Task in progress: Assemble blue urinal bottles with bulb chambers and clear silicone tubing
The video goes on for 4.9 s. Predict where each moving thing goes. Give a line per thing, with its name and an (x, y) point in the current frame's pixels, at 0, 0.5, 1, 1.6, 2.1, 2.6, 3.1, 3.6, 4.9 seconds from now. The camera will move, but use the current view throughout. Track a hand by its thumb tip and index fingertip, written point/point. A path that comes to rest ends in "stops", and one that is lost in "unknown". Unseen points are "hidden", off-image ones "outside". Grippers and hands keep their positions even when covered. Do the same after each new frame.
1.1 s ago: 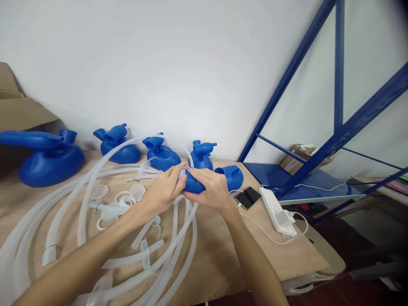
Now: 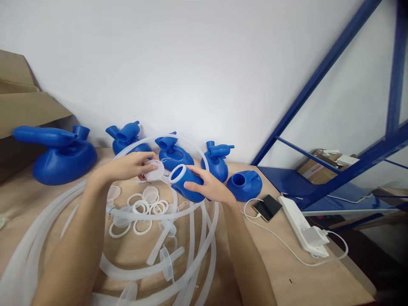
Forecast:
blue bulb chamber: (189, 184) (183, 185) (186, 187) (190, 190) (202, 188) (198, 182) (200, 166) (189, 157) (216, 150)
clear plastic cap: (153, 170) (156, 181) hidden hidden hidden hidden hidden hidden hidden
white ring: (178, 173) (173, 171) (174, 173) (176, 177) (166, 194) (166, 198) stops
blue urinal bottle: (245, 185) (245, 185) (245, 185) (245, 185) (245, 185) (245, 185) (245, 185) (241, 186) (209, 180)
left hand: (163, 167)/(159, 167) (164, 176)/(165, 173) (169, 186)/(164, 189) (180, 188)/(168, 186) (168, 190)/(162, 190) (193, 190)/(183, 186) (191, 167)/(180, 165) (184, 156)/(172, 161) (207, 171)/(203, 164)
right hand: (180, 184)/(176, 166) (176, 170)/(174, 170) (179, 171)/(173, 172) (178, 184)/(172, 178) (194, 190)/(188, 169) (192, 184)/(189, 157) (220, 181)/(221, 155) (241, 171)/(243, 176) (216, 174)/(227, 173)

